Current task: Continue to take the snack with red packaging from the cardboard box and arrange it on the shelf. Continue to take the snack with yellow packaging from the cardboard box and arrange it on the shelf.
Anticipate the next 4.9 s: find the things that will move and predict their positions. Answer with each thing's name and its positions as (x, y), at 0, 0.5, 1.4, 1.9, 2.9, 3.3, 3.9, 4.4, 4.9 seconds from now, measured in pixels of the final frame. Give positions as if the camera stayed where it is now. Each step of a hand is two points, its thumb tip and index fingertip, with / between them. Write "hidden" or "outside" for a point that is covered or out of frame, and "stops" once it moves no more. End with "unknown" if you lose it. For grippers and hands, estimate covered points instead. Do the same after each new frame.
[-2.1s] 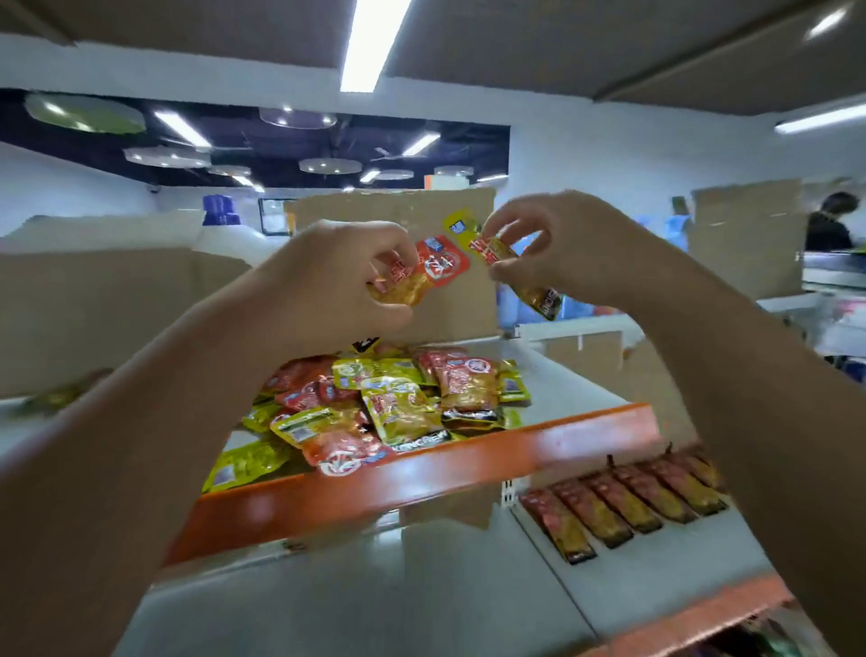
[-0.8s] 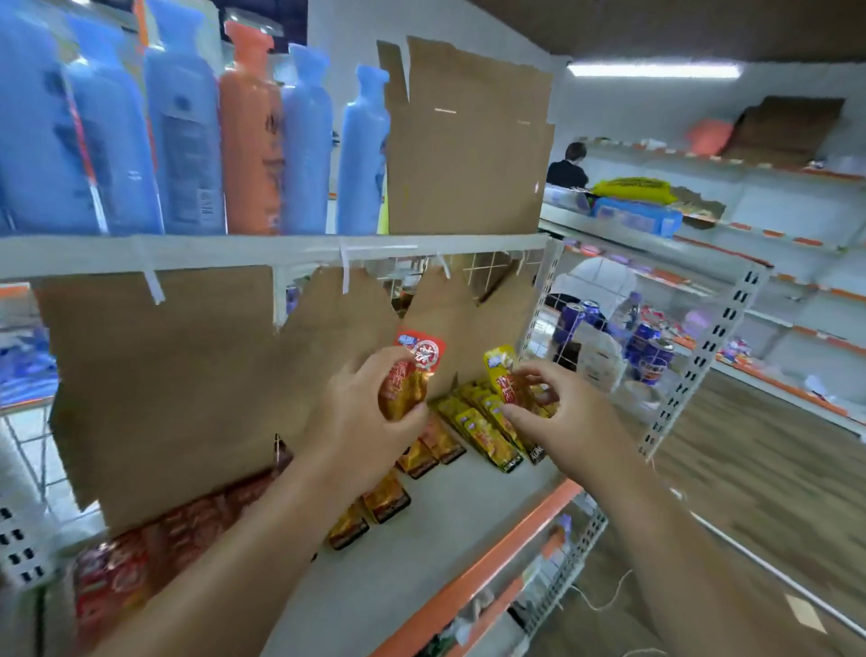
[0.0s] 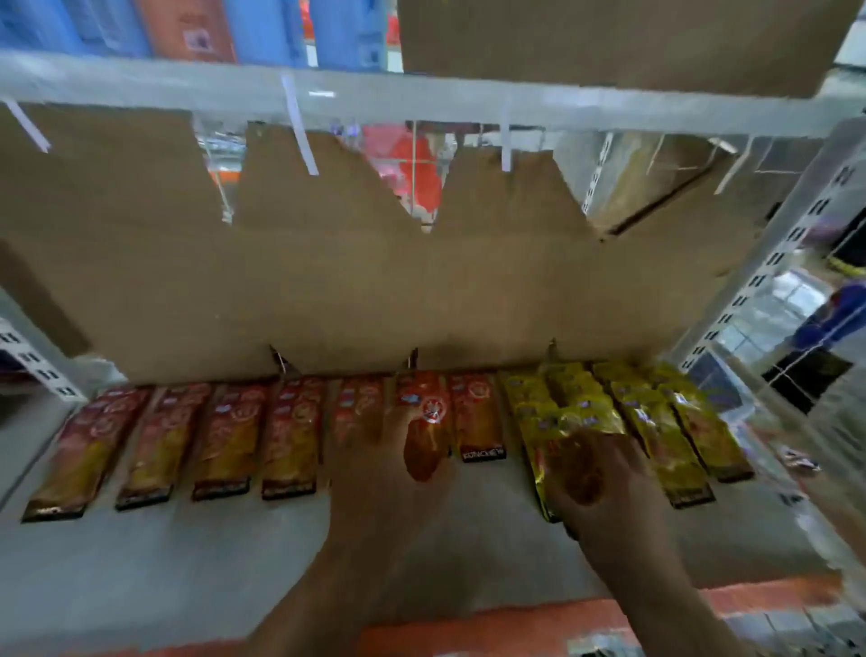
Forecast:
red snack packet: (425, 431) (440, 425) (433, 426) (433, 425) (446, 438) stops
yellow snack packet: (574, 458) (592, 460) (587, 457) (585, 457) (617, 456) (720, 445) (719, 433) (720, 430) (727, 434)
left hand: (449, 458)/(421, 412) (463, 439)/(424, 408) (460, 438)/(424, 413) (458, 439)/(423, 413) (542, 474)/(532, 440) (642, 490)/(632, 452) (647, 489)/(642, 459) (644, 489)/(640, 458) (614, 493)/(602, 446)
right hand: (546, 481)/(569, 443) (569, 491)/(585, 443) (567, 483)/(582, 443) (561, 488)/(583, 441) (593, 481)/(607, 446) (696, 457)/(708, 442) (700, 446)/(715, 436) (701, 445)/(713, 429) (694, 450)/(707, 424)

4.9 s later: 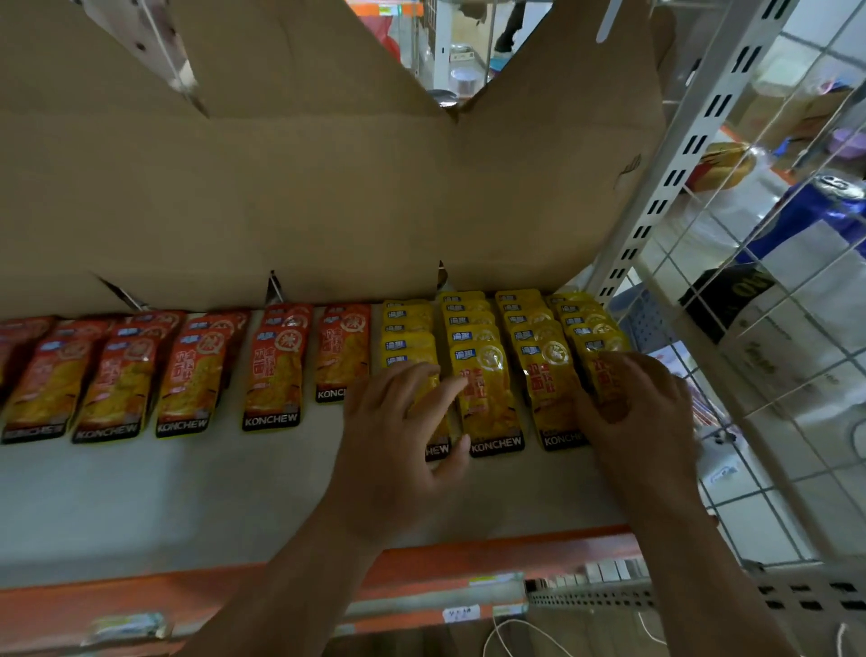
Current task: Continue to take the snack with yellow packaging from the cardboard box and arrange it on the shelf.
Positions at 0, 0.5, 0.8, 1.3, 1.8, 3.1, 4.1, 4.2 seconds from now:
yellow snack packet: (605, 368) (605, 405) (605, 405) hidden hidden hidden hidden hidden
left hand: (460, 436)/(456, 382) (270, 470)/(252, 383) outside unknown
right hand: (576, 387)/(602, 358) (362, 407)/(389, 345) outside unknown

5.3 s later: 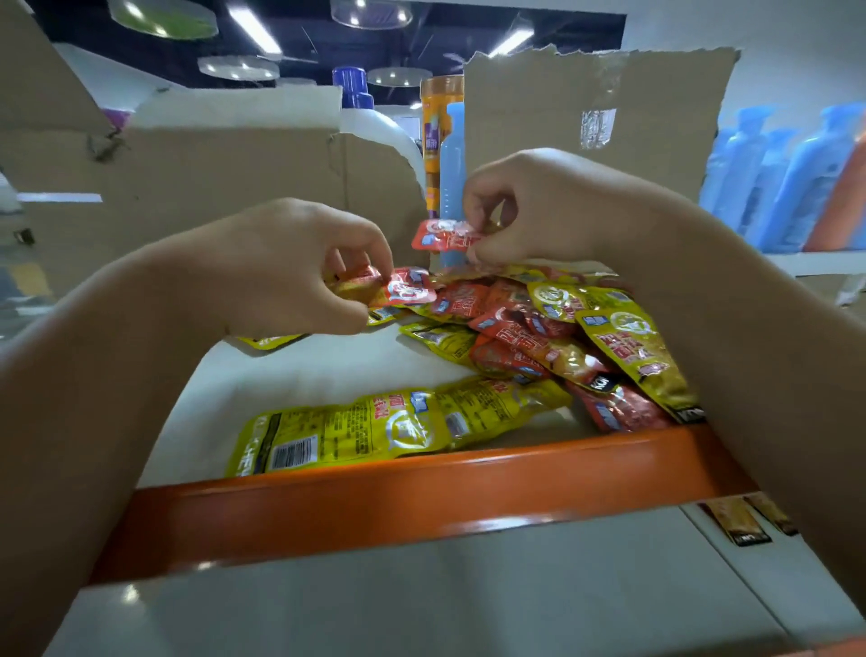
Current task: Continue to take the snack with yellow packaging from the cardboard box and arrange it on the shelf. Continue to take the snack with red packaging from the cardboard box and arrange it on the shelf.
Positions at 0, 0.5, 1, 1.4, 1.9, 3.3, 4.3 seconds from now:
red snack packet: hidden (824, 249) outside outside outside outside outside
red snack packet: (467, 238) outside outside outside outside outside outside
right hand: (465, 255)/(478, 235) outside outside outside outside outside outside

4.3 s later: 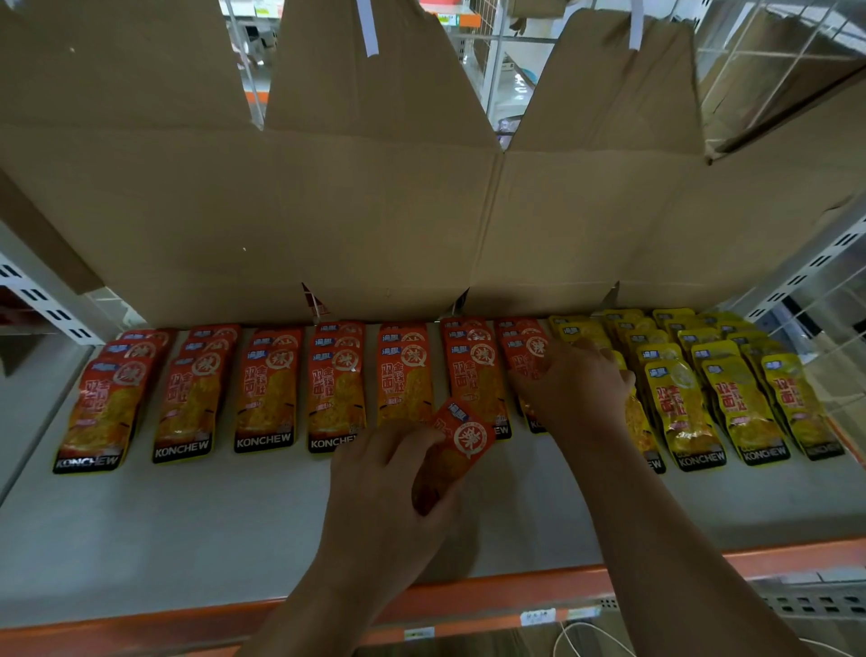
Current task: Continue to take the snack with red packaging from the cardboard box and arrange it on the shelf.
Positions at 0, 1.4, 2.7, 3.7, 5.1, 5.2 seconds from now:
red snack packet: (449, 454) (450, 453) (87, 425) (75, 423) hidden hidden
left hand: (464, 487)/(442, 437) (463, 487)/(438, 437) (102, 441)/(70, 412) (94, 433)/(50, 404) unknown
right hand: (510, 361)/(544, 360) (598, 429)/(622, 414) (173, 438)/(188, 422) (177, 443)/(182, 430) unknown

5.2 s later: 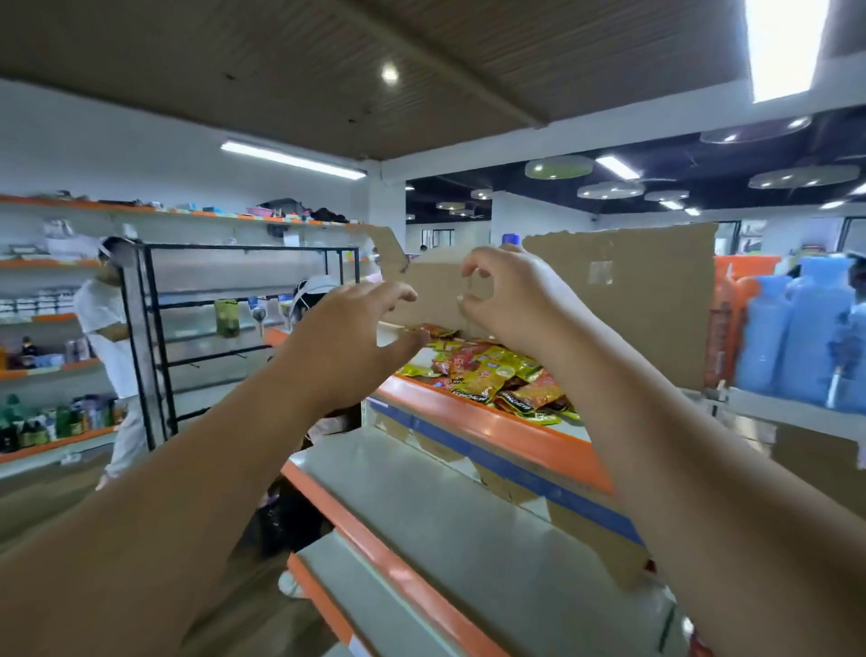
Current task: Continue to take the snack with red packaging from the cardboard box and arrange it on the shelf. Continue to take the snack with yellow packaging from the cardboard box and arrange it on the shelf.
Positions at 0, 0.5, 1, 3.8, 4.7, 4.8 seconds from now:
yellow snack packet: hidden hidden hidden (425, 355) (412, 342) (406, 331)
left hand: (426, 331)/(417, 300) (389, 328)/(391, 311) (396, 317)/(395, 315) (399, 338)/(402, 340) (383, 345)/(398, 335) (383, 341)/(399, 332)
right hand: (460, 295)/(460, 271) (436, 315)/(439, 312) (410, 305)/(415, 302) (414, 355)/(426, 348) (401, 346)/(416, 338) (392, 335)/(413, 330)

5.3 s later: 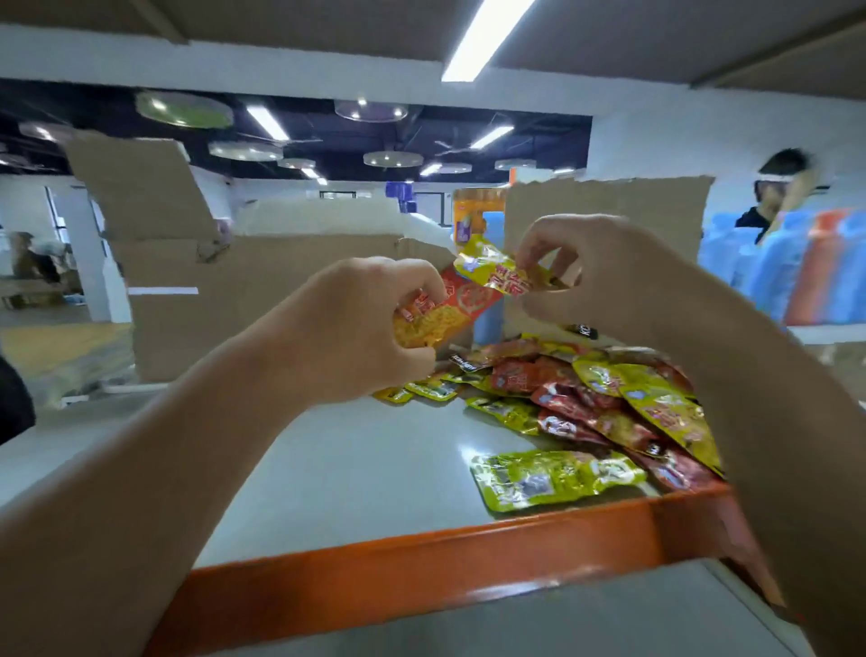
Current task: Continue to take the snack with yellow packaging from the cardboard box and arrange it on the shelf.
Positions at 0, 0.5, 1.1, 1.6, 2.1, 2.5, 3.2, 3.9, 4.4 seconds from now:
red snack packet: (444, 307) outside outside outside outside outside (851, 555) stops
yellow snack packet: (521, 282) outside outside outside outside outside outside outside outside
left hand: (432, 355)/(447, 306) outside outside outside outside outside (863, 571)/(817, 564) (864, 564)/(822, 554) outside
right hand: (512, 302)/(520, 277) outside outside outside outside outside outside outside outside

